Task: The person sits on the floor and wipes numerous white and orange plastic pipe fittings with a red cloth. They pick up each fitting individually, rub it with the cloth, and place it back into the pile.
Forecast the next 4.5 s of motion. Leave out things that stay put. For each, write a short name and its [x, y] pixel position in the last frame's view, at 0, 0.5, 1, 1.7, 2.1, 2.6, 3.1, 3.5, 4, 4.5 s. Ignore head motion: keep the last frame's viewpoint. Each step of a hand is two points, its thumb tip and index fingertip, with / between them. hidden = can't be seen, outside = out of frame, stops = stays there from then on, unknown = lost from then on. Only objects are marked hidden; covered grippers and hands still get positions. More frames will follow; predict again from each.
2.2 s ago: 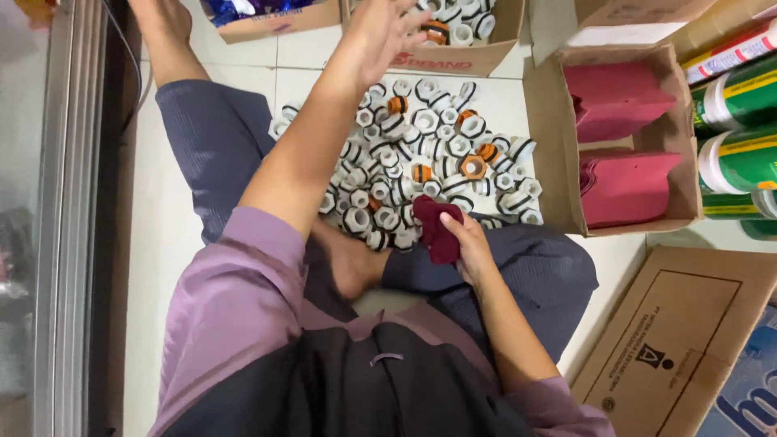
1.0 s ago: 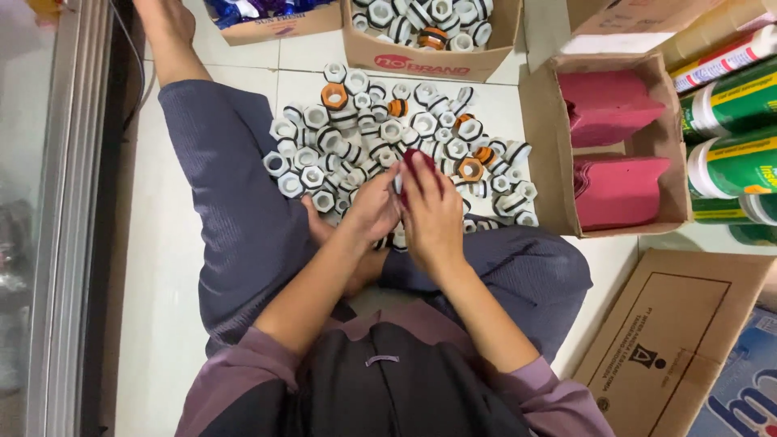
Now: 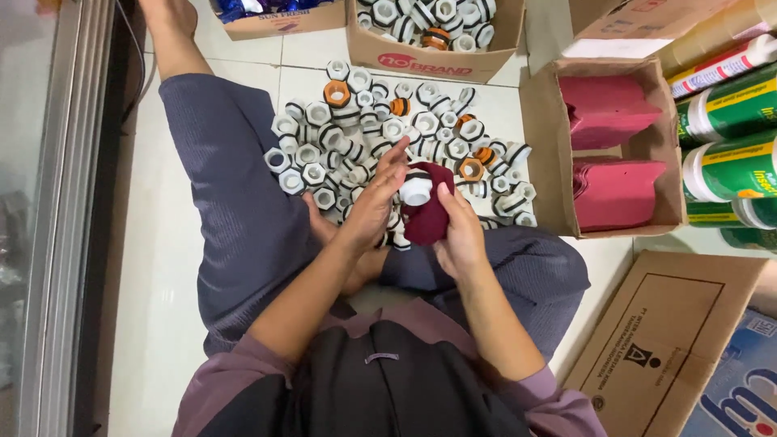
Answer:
dark red cloth: [429, 209] [420, 208] [408, 194] [451, 202] [436, 206] [435, 205] [389, 168] [427, 161] [394, 210] [397, 180]
white pipe fitting: [415, 188] [398, 190] [398, 178] hidden hidden hidden hidden hidden hidden hidden
orange pipe fitting: [336, 93] [336, 93] [336, 93] [336, 93] [339, 94] [383, 137] [381, 154] [379, 169] [384, 159] [388, 157]
left hand: [405, 164]/[422, 170] [395, 161]/[413, 180] [382, 155]/[404, 164] [388, 64]/[385, 68] [348, 104]/[340, 99] [387, 123]/[387, 133] [380, 149]/[402, 162] [373, 146]/[392, 157] [367, 151]/[382, 133] [377, 145]/[392, 153]
right hand: [440, 188]/[431, 171] [413, 217]/[414, 198] [404, 208]/[409, 178] [447, 208]/[447, 186] [431, 206]/[438, 187] [436, 198]/[437, 185] [380, 189]/[372, 162] [424, 182]/[416, 157] [400, 188]/[397, 188] [391, 205]/[377, 189]

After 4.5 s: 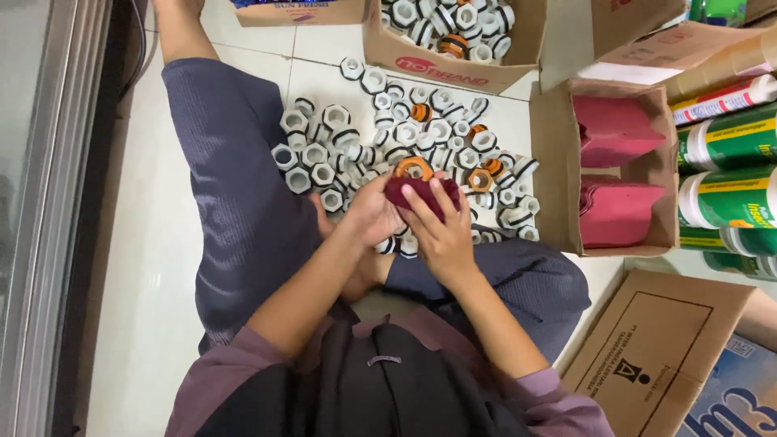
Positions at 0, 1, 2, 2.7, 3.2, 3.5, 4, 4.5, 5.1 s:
dark red cloth: [421, 195] [448, 209] [441, 241] [522, 215] [514, 213] [482, 184] [464, 214] [460, 192] [469, 204]
orange pipe fitting: [413, 171] [416, 190] [430, 117] hidden hidden hidden hidden hidden hidden
orange pipe fitting: [480, 181] [480, 181] [480, 181] [484, 181] [472, 184] [467, 186] [452, 192] [446, 190] [439, 189]
left hand: [400, 157]/[416, 167] [407, 161]/[428, 194] [401, 93]/[425, 117] [479, 201]/[476, 192] [486, 187]/[471, 187] [460, 180]/[470, 186] [446, 164]/[458, 188] [441, 190]/[457, 190] [426, 176]/[446, 170]
right hand: [413, 221]/[399, 203] [423, 218]/[443, 210] [426, 248]/[434, 210] [519, 216]/[530, 205] [513, 214]/[523, 203] [481, 198]/[493, 172] [464, 234]/[438, 220] [457, 215]/[453, 184] [459, 225]/[467, 196]

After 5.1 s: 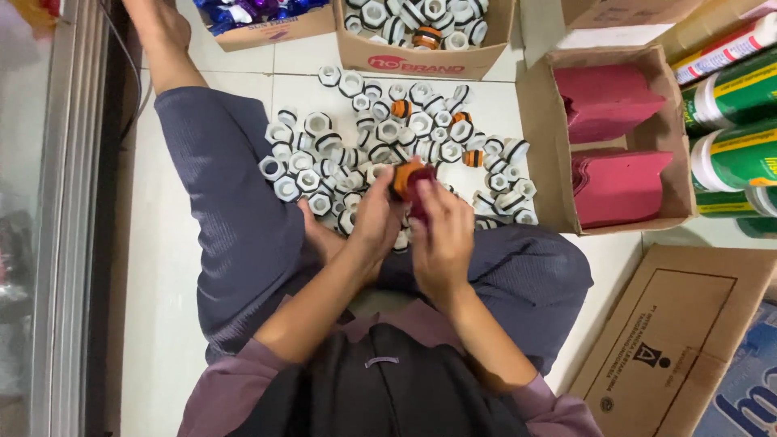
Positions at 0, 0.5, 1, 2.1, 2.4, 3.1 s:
dark red cloth: [420, 192] [418, 214] [413, 218] [403, 192] [415, 215] [448, 202]
orange pipe fitting: [407, 181] [396, 202] [402, 200] [385, 187] [381, 183] hidden
left hand: [388, 170]/[410, 162] [390, 172]/[400, 168] [398, 173]/[409, 191] [383, 174]/[404, 188] [374, 158]/[391, 172] [410, 161]/[391, 161]
right hand: [413, 214]/[417, 183] [414, 201]/[409, 191] [406, 229]/[407, 213] [388, 219]/[378, 189] [421, 236]/[400, 226] [452, 207]/[441, 190]

